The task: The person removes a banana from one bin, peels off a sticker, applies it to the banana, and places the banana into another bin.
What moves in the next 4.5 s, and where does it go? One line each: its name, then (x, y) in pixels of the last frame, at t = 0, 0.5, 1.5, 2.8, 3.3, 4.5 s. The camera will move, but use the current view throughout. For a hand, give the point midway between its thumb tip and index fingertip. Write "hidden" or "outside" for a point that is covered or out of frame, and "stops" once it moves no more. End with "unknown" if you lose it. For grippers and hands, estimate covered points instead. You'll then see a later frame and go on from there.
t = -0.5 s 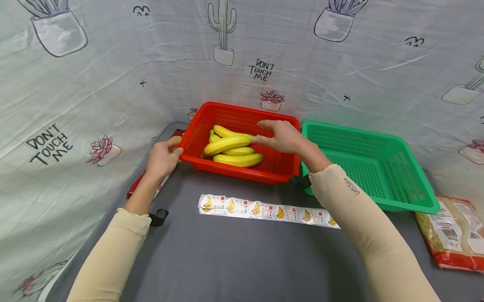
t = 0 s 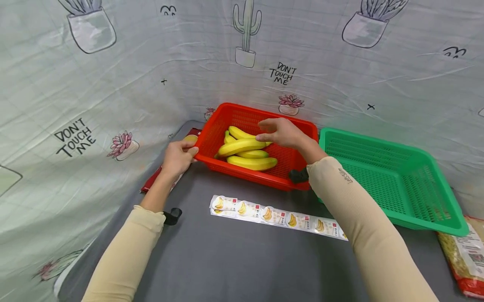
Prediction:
yellow banana: (242, 145) (241, 146) (240, 146) (260, 139) (272, 185) (295, 256)
right hand: (256, 132) (252, 136) (250, 142) (279, 141) (294, 188) (316, 260)

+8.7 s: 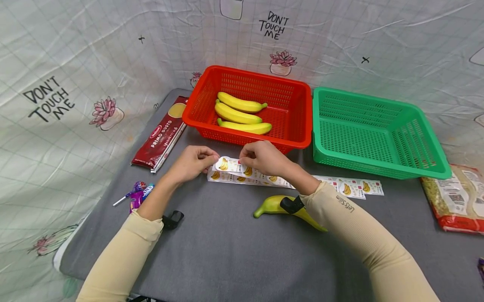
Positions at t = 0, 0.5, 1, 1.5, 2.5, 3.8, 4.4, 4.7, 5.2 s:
yellow banana: (281, 204) (281, 204) (281, 204) (281, 204) (281, 204) (281, 204) (294, 211) stops
white banana label sticker: (229, 164) (229, 164) (232, 161) (235, 162) (260, 167) (298, 201) stops
left hand: (216, 159) (216, 160) (214, 162) (212, 162) (251, 166) (289, 200) stops
right hand: (239, 163) (239, 162) (242, 161) (247, 162) (270, 167) (310, 210) stops

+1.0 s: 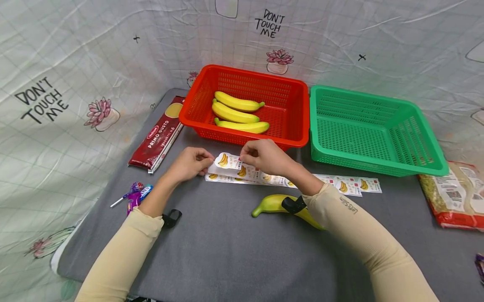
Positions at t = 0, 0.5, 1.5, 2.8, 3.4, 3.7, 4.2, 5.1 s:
yellow banana: (281, 202) (281, 202) (281, 202) (281, 202) (292, 210) (292, 210) (292, 209) (292, 205)
white banana label sticker: (229, 161) (233, 161) (257, 166) (296, 200) stops
left hand: (211, 162) (209, 162) (248, 165) (287, 199) stops
right hand: (240, 161) (244, 161) (267, 166) (308, 209) stops

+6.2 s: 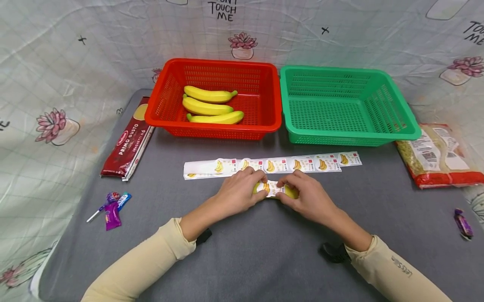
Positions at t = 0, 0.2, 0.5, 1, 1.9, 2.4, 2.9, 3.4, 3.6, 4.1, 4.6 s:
yellow banana: (273, 190) (273, 189) (273, 190) (275, 190) (277, 191) (277, 191) (278, 191) (295, 160) (308, 139) (342, 108) (343, 120)
white banana label sticker: (271, 189) (272, 189) (272, 189) (272, 189) (273, 189) (272, 190) (273, 189) (291, 159) (305, 138) (338, 106) (341, 117)
left hand: (266, 189) (266, 190) (265, 190) (265, 190) (266, 189) (266, 190) (266, 190) (282, 160) (297, 139) (333, 105) (335, 115)
right hand: (277, 192) (277, 191) (279, 192) (281, 188) (426, 114) (414, 124) (414, 125) (416, 125) stops

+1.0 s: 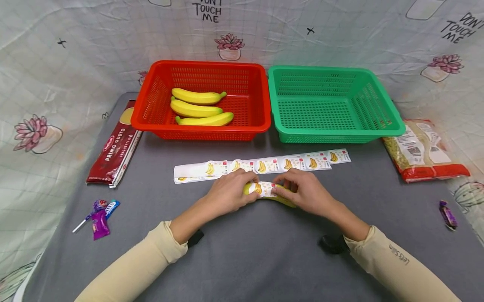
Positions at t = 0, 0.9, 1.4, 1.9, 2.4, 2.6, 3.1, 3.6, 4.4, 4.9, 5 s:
yellow banana: (266, 190) (269, 191) (269, 192) (269, 191) (283, 160) (295, 139) (326, 107) (328, 119) (322, 131) stops
white banana label sticker: (264, 189) (265, 189) (264, 190) (265, 190) (281, 159) (294, 137) (326, 105) (329, 116) (324, 128) stops
left hand: (257, 190) (258, 190) (257, 191) (258, 190) (272, 160) (286, 138) (320, 104) (323, 114) (319, 125) (322, 109) (329, 96)
right hand: (272, 188) (409, 110) (398, 121) stops

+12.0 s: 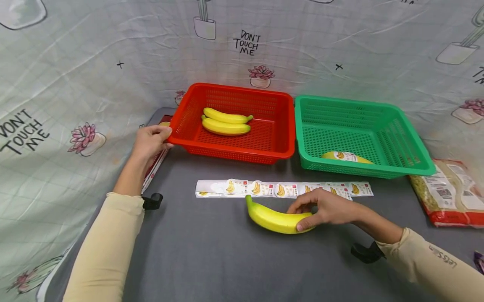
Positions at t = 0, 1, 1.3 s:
left hand: (169, 129) (165, 132) (175, 153)
right hand: (292, 222) (292, 233) (292, 232)

